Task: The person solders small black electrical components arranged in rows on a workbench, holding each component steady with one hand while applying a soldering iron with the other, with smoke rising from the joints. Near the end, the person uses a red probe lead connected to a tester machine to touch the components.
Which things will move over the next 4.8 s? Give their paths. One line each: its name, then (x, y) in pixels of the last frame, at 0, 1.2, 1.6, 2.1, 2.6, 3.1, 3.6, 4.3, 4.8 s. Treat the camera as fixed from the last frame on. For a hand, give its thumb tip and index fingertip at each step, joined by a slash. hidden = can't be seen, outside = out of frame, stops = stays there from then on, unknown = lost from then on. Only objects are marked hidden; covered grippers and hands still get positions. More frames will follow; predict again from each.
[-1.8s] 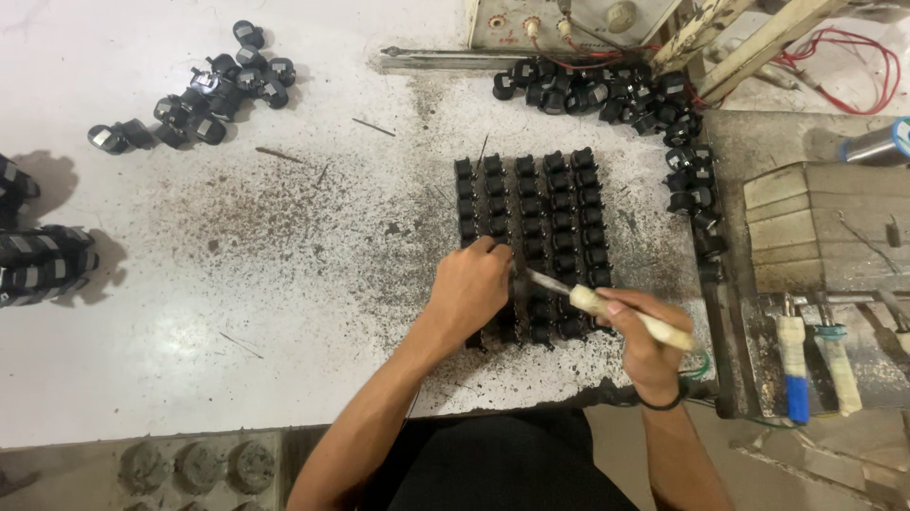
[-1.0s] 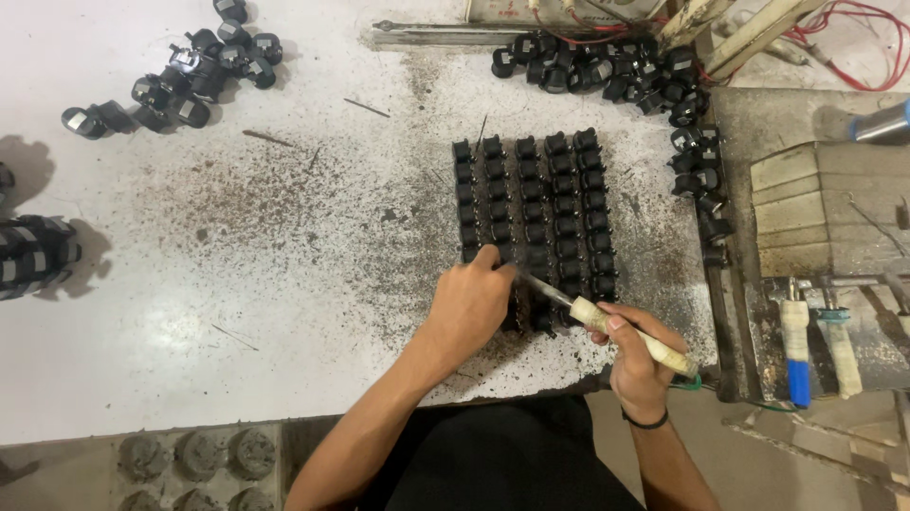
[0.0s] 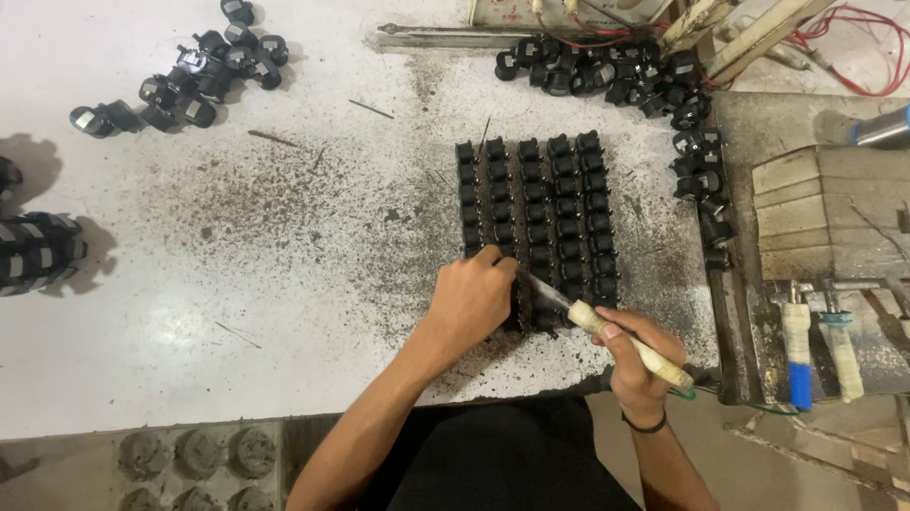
soldering iron with cream taped handle and green cord: (597, 325) (604, 352) (604, 357) (608, 354) (615, 387) stops
left hand: (499, 280)/(505, 272) (505, 318)/(511, 300) (500, 309)/(509, 297) (503, 309)/(509, 298) (493, 333)/(499, 316) (501, 343)/(509, 324) (505, 342)/(513, 325) (496, 334)/(507, 317) (492, 333)/(505, 313)
right hand: (613, 325)/(605, 308) (623, 353)/(610, 337) (624, 358)/(615, 339) (622, 363)/(613, 343) (638, 387)/(628, 365) (627, 389)/(616, 367) (627, 388)/(618, 369) (630, 390)/(618, 367) (639, 385)/(632, 367)

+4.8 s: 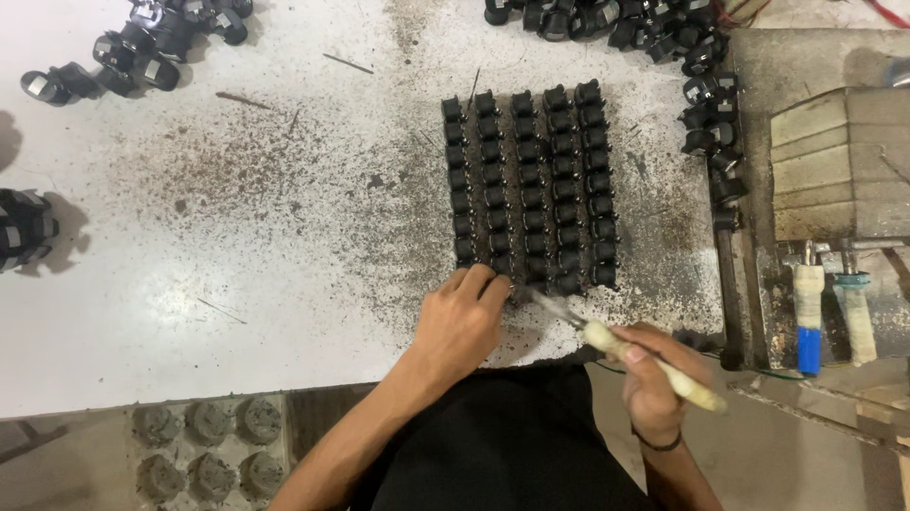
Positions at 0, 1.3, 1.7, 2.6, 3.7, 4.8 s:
soldering iron with cream taped handle and green cord: (616, 346) (631, 340) (624, 348) (670, 323) (619, 316) (628, 306)
left hand: (490, 301)/(503, 280) (519, 302)/(528, 284) (522, 292)/(533, 275) (513, 302)/(524, 284) (521, 270)/(529, 256) (514, 254)/(524, 244)
right hand: (643, 351)/(635, 333) (650, 341)/(639, 322) (647, 349)/(638, 328) (689, 329)/(679, 308) (633, 322)/(627, 299) (645, 314)/(639, 293)

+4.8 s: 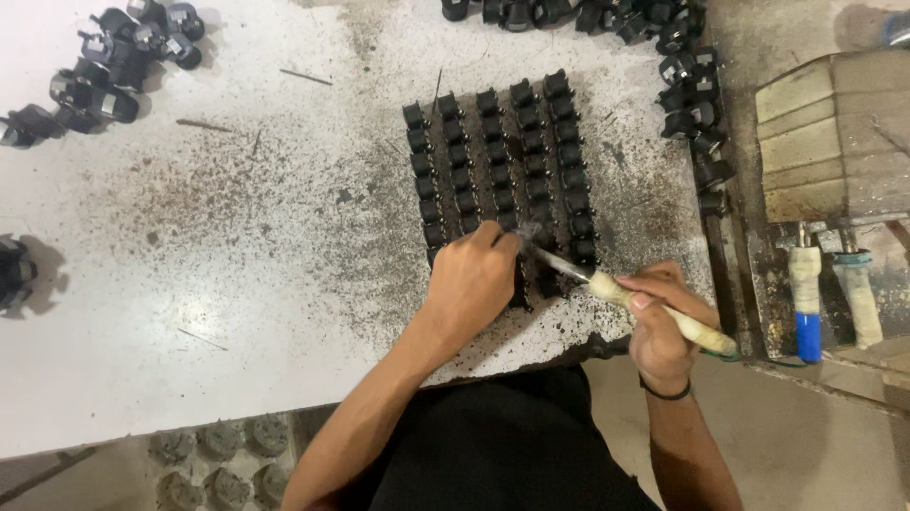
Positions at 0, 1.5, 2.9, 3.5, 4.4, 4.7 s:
soldering iron with cream taped handle and green cord: (623, 297) (599, 275) (602, 248) (607, 251) (630, 224) (603, 220)
left hand: (502, 252)/(511, 241) (491, 233)/(501, 224) (497, 213)/(505, 204) (500, 212)/(508, 206) (504, 200)/(523, 181) (490, 175)/(508, 150)
right hand: (640, 304)/(633, 282) (614, 278)/(609, 256) (618, 250)/(611, 230) (627, 253)/(618, 233) (644, 224)/(637, 208) (620, 225)/(614, 207)

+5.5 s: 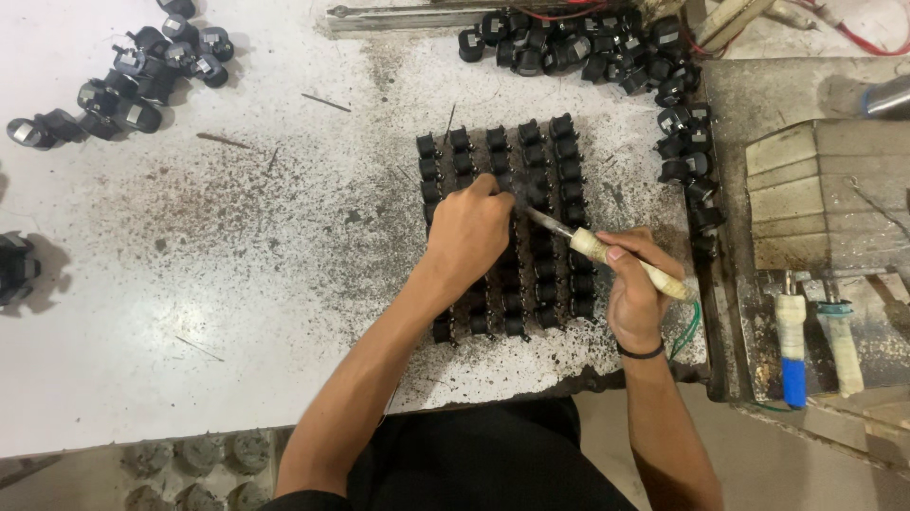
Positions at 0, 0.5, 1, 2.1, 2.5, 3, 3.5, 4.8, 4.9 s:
soldering iron with cream taped handle and green cord: (600, 251) (601, 253) (603, 250) (593, 228) (596, 225) (601, 223) (635, 204) (592, 203) (598, 199)
left hand: (499, 208)/(506, 206) (507, 215)/(510, 211) (500, 210)/(505, 210) (490, 193)/(499, 188) (493, 193)/(496, 193) (496, 189)/(503, 188) (508, 171)/(506, 168) (498, 163)/(497, 170) (497, 165)/(497, 171)
right hand: (614, 253)/(606, 236) (620, 255)/(609, 240) (616, 257)/(609, 237) (608, 227)/(599, 213) (614, 221)/(601, 211) (616, 222)/(606, 209) (642, 202)/(635, 187) (607, 197)/(597, 187) (614, 196)/(603, 186)

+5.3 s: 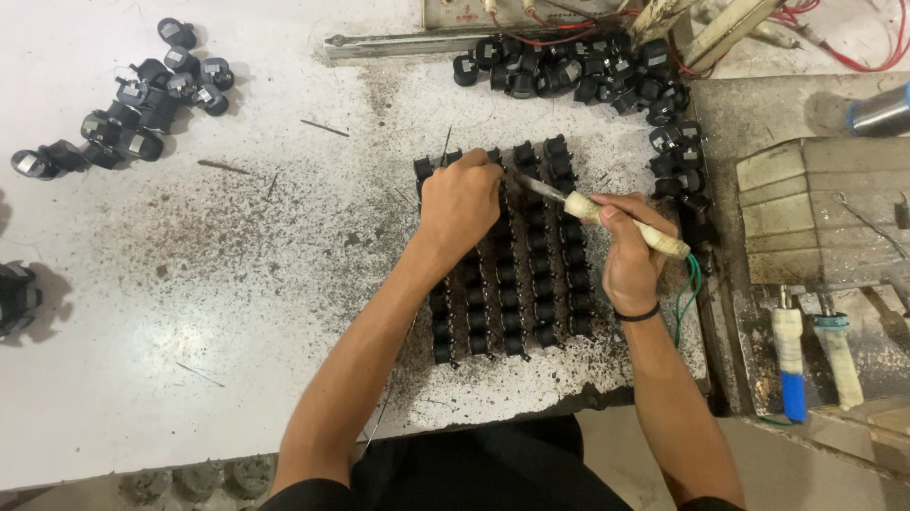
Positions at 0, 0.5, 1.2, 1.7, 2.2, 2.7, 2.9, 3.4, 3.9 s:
soldering iron with cream taped handle and green cord: (593, 213) (594, 196) (574, 196) (576, 197) (579, 192) (619, 171) (600, 174) (597, 188) (600, 193)
thin strand of solder wire: (387, 397) (389, 381) (392, 358) (395, 364) (400, 344) (397, 353) (389, 338) (396, 337) (405, 335)
left hand: (492, 181)/(497, 180) (501, 169)/(511, 162) (486, 155)/(494, 151) (492, 148)/(489, 156) (492, 151)/(497, 152) (521, 119)/(526, 118) (515, 24)/(516, 31) (509, 152)/(515, 147) (514, 155)/(516, 159)
right hand: (605, 209)/(597, 197) (622, 193)/(607, 184) (590, 195)/(580, 180) (594, 193)/(581, 180) (597, 189)/(587, 176) (642, 166)/(631, 155) (611, 170)/(606, 157) (609, 186)/(602, 173) (616, 188)/(605, 179)

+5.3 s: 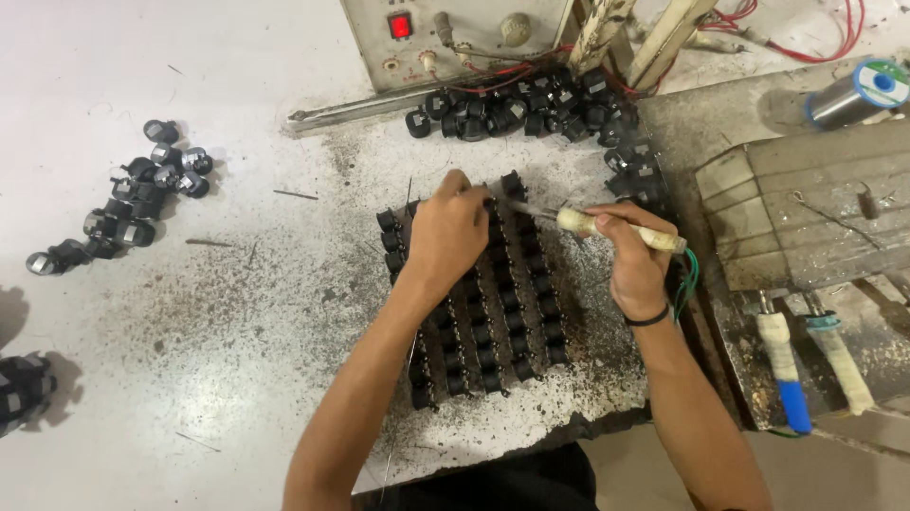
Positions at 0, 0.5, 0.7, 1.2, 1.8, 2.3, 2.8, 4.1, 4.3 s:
soldering iron with cream taped handle and green cord: (587, 224) (583, 225) (583, 228) (586, 221) (608, 233) (587, 250) (590, 255) (594, 279) (598, 281)
thin strand of solder wire: (408, 365) (413, 365) (416, 366) (419, 360) (409, 363) (416, 371) (422, 379) (415, 397) (415, 402)
left hand: (476, 202)/(484, 192) (486, 210)/(491, 211) (484, 211)/(486, 216) (487, 214)/(493, 210) (482, 211)/(483, 202) (490, 229)/(497, 223) (493, 232)/(496, 231) (493, 247)/(500, 241) (494, 249)/(501, 244)
right hand: (606, 216)/(595, 210) (602, 219)/(589, 213) (603, 218)/(590, 215) (605, 216)/(591, 208) (626, 225)/(615, 220) (605, 245)/(594, 237) (610, 248)/(598, 242) (613, 278)/(603, 266) (619, 280)/(609, 267)

